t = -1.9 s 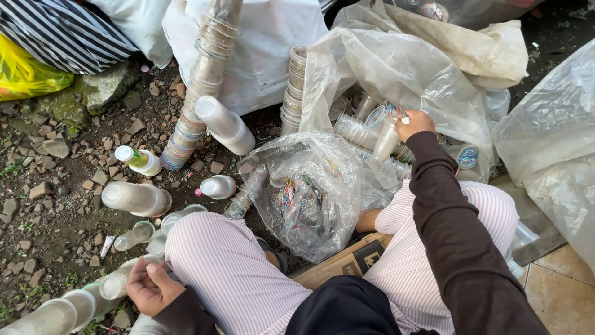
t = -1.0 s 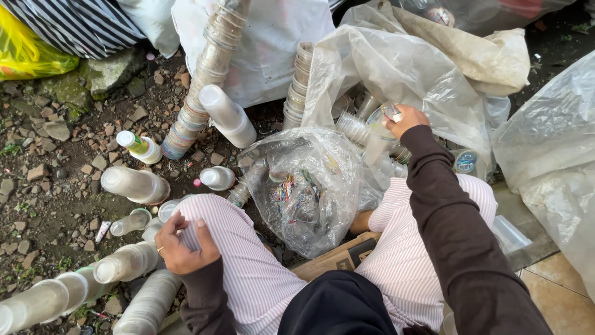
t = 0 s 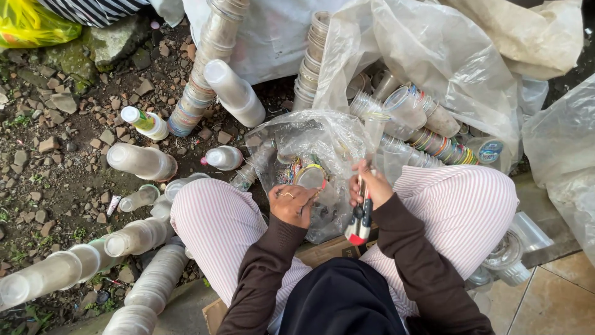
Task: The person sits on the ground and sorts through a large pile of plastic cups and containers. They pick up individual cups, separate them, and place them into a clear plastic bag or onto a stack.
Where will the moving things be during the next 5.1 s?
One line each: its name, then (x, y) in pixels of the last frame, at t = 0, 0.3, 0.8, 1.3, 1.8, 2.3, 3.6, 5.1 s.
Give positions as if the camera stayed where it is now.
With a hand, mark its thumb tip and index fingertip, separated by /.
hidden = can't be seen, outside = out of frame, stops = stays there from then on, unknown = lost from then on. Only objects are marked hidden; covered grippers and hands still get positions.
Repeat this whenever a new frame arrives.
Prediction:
cutter knife with black, white and red handle: (361, 212) (347, 223) (341, 205) (323, 195) (325, 195) (319, 194) (319, 188) (318, 185)
left hand: (318, 194)/(318, 192) (313, 194)/(312, 189) (312, 193)/(314, 192) (318, 198)/(322, 200) (309, 191)/(308, 183) (310, 194)/(313, 194) (314, 196)/(320, 189) (308, 195)/(311, 187)
right hand: (365, 159)/(355, 167) (336, 191)/(332, 187) (323, 203)/(320, 177) (325, 188)/(321, 168) (326, 200)/(321, 182) (322, 201)/(317, 178) (323, 184)/(317, 167) (317, 185)/(312, 169)

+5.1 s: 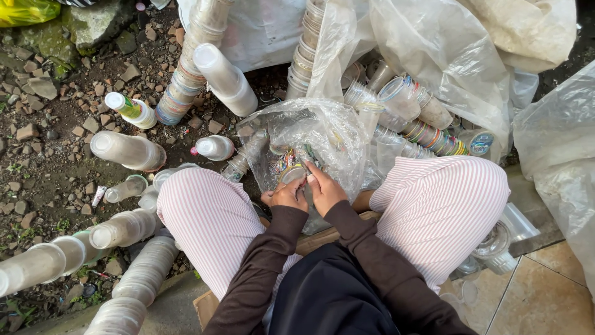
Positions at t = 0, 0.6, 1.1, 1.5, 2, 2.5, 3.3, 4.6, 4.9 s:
cutter knife with black, white and red handle: (311, 179) (311, 184) (315, 177) (314, 186) (322, 196) (321, 192) (311, 187) (311, 192) (310, 187)
left hand: (301, 189)/(304, 181) (301, 186)/(302, 181) (309, 188)/(311, 184) (302, 185)/(297, 185) (297, 185)/(300, 187) (298, 186)/(303, 190) (302, 187)/(299, 187) (303, 189)/(303, 193) (307, 190)/(307, 191)
right hand: (310, 179)/(304, 162) (313, 186)/(305, 168) (318, 175)/(311, 160) (315, 187)/(308, 167) (309, 195)/(301, 174) (310, 188)/(305, 167) (312, 185)/(304, 168) (313, 194)/(305, 175) (313, 193)/(308, 174)

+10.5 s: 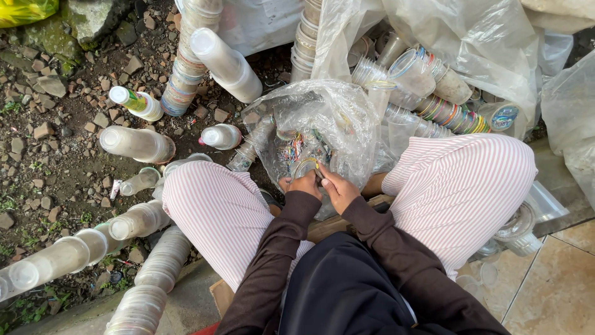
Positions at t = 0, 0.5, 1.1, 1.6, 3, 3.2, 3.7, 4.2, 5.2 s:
cutter knife with black, white and red handle: (322, 178) (322, 175) (326, 176) (329, 185) (323, 177) (323, 179) (333, 186) (330, 179) (332, 185)

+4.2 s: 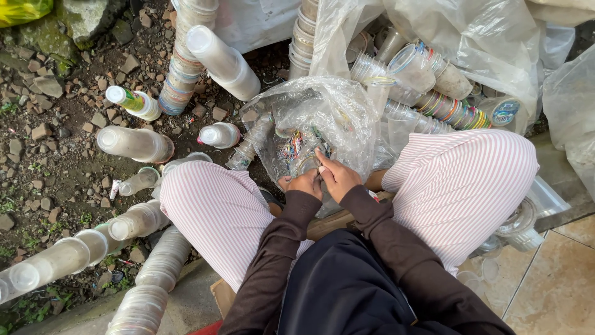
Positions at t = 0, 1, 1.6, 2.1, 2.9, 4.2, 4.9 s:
clear plastic cup with yellow rim: (305, 167) (305, 163) (310, 165) (318, 171) (307, 164) (298, 154) (292, 157)
left hand: (317, 175)/(319, 183) (311, 173)/(314, 178) (320, 176)/(321, 180) (319, 186)/(326, 184) (319, 174)/(318, 172) (307, 167)/(306, 167) (305, 167)/(303, 168)
right hand: (322, 171)/(314, 152) (321, 177)/(315, 156) (330, 172)/(321, 154) (336, 169)/(326, 156) (332, 172)/(321, 154) (324, 182)/(321, 155) (316, 177)/(313, 159)

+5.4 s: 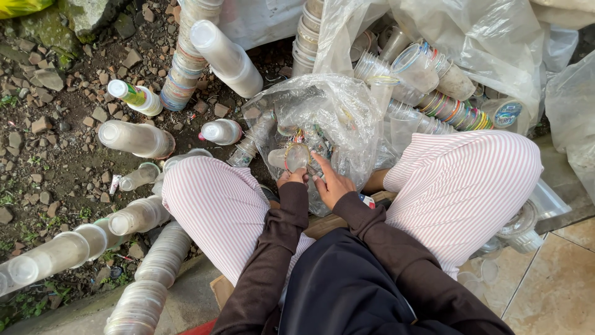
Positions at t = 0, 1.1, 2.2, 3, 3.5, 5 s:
clear plastic cup with yellow rim: (292, 157) (299, 155) (314, 159) (308, 158) (311, 159) (315, 156)
cutter knife with black, white and red handle: (332, 186) (337, 169) (343, 180) (330, 172) (332, 165) (344, 183)
left hand: (303, 170)/(301, 171) (306, 171)/(301, 173) (322, 178)/(324, 164) (309, 169)/(318, 162) (311, 178)/(322, 168) (322, 172)/(325, 163)
right hand: (317, 178)/(313, 154) (334, 157)/(327, 148) (328, 165)/(333, 165) (329, 171)/(324, 150) (329, 163)/(326, 156) (329, 164)/(335, 164)

